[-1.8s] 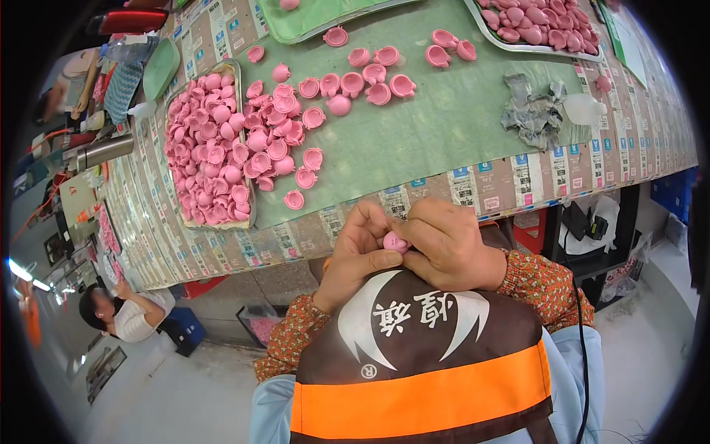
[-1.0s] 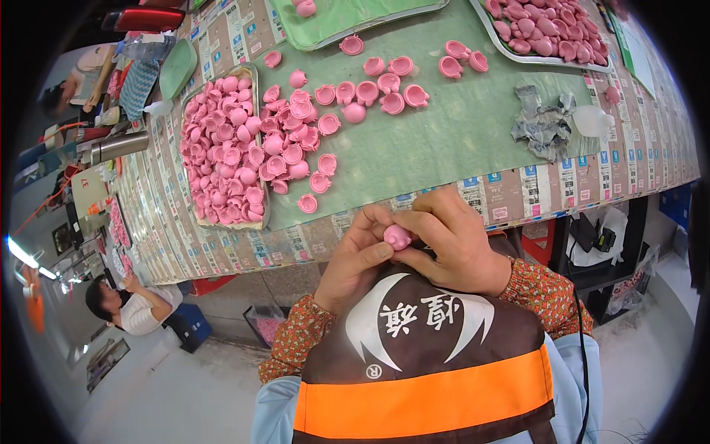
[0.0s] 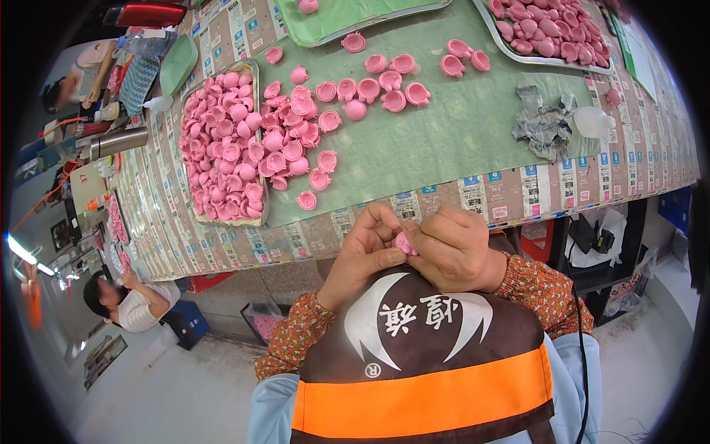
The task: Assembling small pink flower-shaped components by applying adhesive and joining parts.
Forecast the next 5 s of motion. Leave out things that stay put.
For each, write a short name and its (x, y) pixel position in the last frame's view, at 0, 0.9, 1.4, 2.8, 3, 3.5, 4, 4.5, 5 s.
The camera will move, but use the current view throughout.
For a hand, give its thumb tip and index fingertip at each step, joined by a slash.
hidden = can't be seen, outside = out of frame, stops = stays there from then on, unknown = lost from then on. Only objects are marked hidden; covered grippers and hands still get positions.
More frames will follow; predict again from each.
assembled pink plastic ball: (406, 242) (403, 205) (372, 211) (288, 88) (301, 30) (330, 18) (324, 18) (317, 17) (309, 17)
left hand: (405, 254)/(393, 222) (416, 212)/(396, 193) (374, 213)/(366, 198) (303, 100)/(289, 83) (306, 35)/(288, 24) (332, 20)/(324, 15) (330, 9)/(325, 4) (321, 11)/(319, 6) (269, 122)/(260, 116)
right hand: (416, 249)/(414, 239) (420, 214)/(411, 194) (423, 213)/(430, 193) (465, 182)/(465, 177) (459, 185)/(459, 179) (469, 191)/(469, 187) (468, 179)/(470, 171) (466, 179)/(469, 167) (477, 176)/(480, 169)

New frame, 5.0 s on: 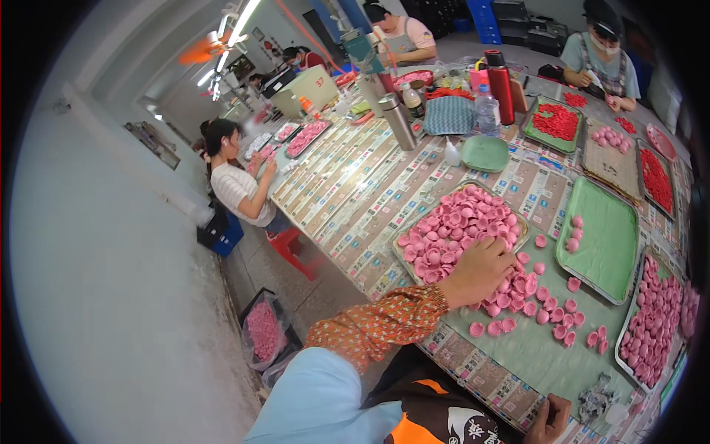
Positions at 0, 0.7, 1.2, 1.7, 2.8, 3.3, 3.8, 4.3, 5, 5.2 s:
pink plastic half shell: hidden hidden hidden hidden (521, 387) (514, 390) (508, 375) (504, 383) stops
translucent white glue bottle: (617, 414) (617, 414) (618, 419) (612, 410) (542, 395) (536, 397) (541, 403) (524, 427) stops
left hand: (510, 271)/(512, 263) (480, 277)/(486, 273) (470, 290)/(479, 286) (489, 297)/(497, 292) (515, 386)/(527, 377) (512, 393)/(524, 383) (506, 370)/(516, 371) (500, 378)/(511, 374) (500, 384)/(511, 377) (500, 385)/(511, 378)
right hand: (541, 403)/(545, 401) (578, 424)/(584, 421) (615, 416)/(626, 419) (614, 409)/(620, 403) (520, 396)/(545, 380) (519, 392)/(536, 384) (531, 408)/(547, 391) (502, 436)/(531, 414) (497, 431)/(522, 413) (499, 429)/(524, 412)

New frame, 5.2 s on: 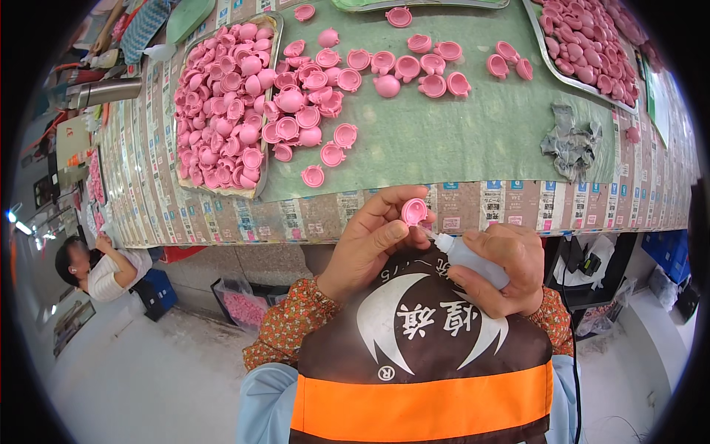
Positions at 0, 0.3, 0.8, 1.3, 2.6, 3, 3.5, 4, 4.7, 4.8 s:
pink plastic half shell: (414, 212) (414, 210) (405, 216) (377, 200) (411, 214) (412, 215) (409, 214) (409, 217) (395, 209) (393, 209)
translucent white glue bottle: (478, 262) (479, 261) (494, 244) (502, 239) (485, 257) (487, 259) (493, 264) (490, 262) (617, 162) (614, 159)
left hand: (402, 223)/(418, 189) (402, 222)/(417, 190) (391, 219)/(409, 196) (365, 214)/(377, 176) (388, 206)/(425, 201) (390, 205)/(425, 203) (387, 207)/(422, 201) (390, 210)/(422, 205) (369, 203)/(406, 199) (368, 204)/(405, 198)
right hand: (456, 273)/(469, 242) (454, 270)/(471, 241) (468, 271)/(490, 223) (478, 266)/(497, 211) (458, 268)/(472, 233) (460, 271)/(473, 238) (465, 276)/(479, 241) (466, 273)/(477, 239) (613, 156)/(622, 152) (613, 152)/(622, 151)

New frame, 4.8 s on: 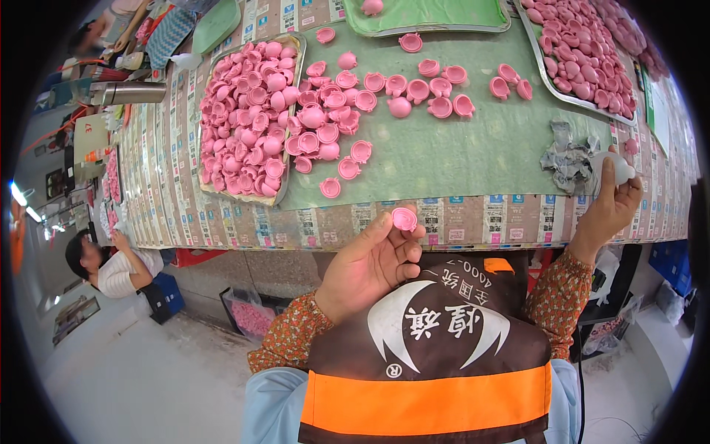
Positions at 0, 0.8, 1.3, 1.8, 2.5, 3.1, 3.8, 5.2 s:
pink plastic half shell: (404, 220) (405, 219) (409, 217) (420, 215) (416, 220) (415, 212) (406, 208) (433, 229)
pink plastic half shell: (464, 105) (464, 105) (464, 105) (464, 105) (464, 105) (464, 105) (476, 166) (442, 229)
grey striped rag: (568, 159) (568, 159) (568, 159) (565, 151) (438, 214) (533, 138) (550, 148) (550, 148)
left hand: (381, 214)/(415, 210) (386, 223)/(410, 199) (388, 219)/(416, 197) (402, 221)/(425, 196) (404, 226)/(422, 200) (394, 218)/(417, 194) (386, 213)/(410, 189) (431, 243)/(435, 211)
right hand: (611, 163)/(620, 162) (606, 161)/(616, 161) (603, 172)/(618, 171) (556, 169)/(565, 164) (472, 228)/(469, 214) (522, 148)/(530, 125) (485, 171)/(483, 153) (444, 247)/(456, 220)

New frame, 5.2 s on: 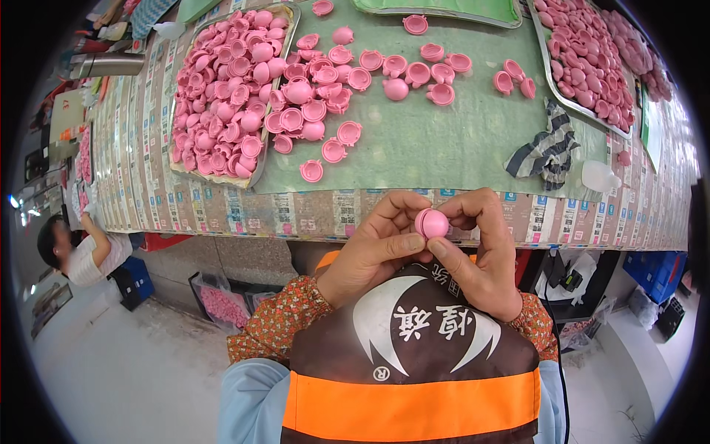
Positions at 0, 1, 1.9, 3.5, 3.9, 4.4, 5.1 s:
pink plastic half shell: (423, 223) (430, 234) (417, 233) (415, 245) (416, 244) (416, 244) (412, 230)
pink plastic half shell: (435, 224) (434, 230) (423, 232) (419, 244) (420, 243) (420, 243) (417, 230)
left hand: (421, 238)/(424, 204) (425, 248)/(423, 213) (414, 250)/(410, 214) (417, 261)/(404, 225) (419, 259)/(405, 224) (420, 259)/(408, 222) (405, 243)/(410, 213)
right hand: (433, 242)/(449, 215) (436, 252)/(446, 223) (424, 244)/(433, 219) (431, 253)/(433, 243) unknown

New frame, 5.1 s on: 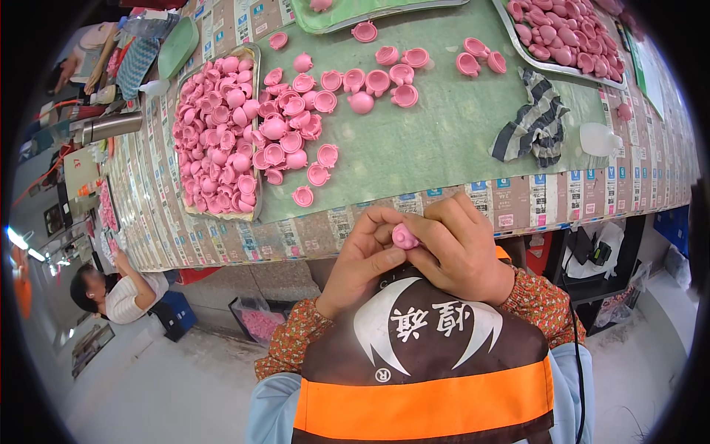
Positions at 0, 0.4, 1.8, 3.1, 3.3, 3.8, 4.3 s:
pink plastic half shell: (403, 236) (406, 237) (328, 8) stops
pink plastic half shell: (407, 235) (409, 235) (330, 6) stops
pink plastic half shell: (327, 155) (327, 155) (327, 155) (331, 153) (335, 162) (426, 218) (410, 209)
translucent white glue bottle: (599, 139) (599, 139) (599, 139) (585, 168) (535, 177) (465, 198) (471, 209)
left hand: (399, 250)/(402, 219) (406, 254)/(405, 224) (315, 29)/(311, 19) (320, 149)/(320, 138) (325, 160)/(327, 148) (417, 221)/(424, 200) (402, 224)/(421, 192)
right hand: (414, 243)/(411, 221) (424, 242)/(419, 227) (569, 182)/(593, 170) (586, 173)/(585, 139) (537, 186)/(544, 144) (433, 218)/(449, 183) (451, 222)/(464, 188)

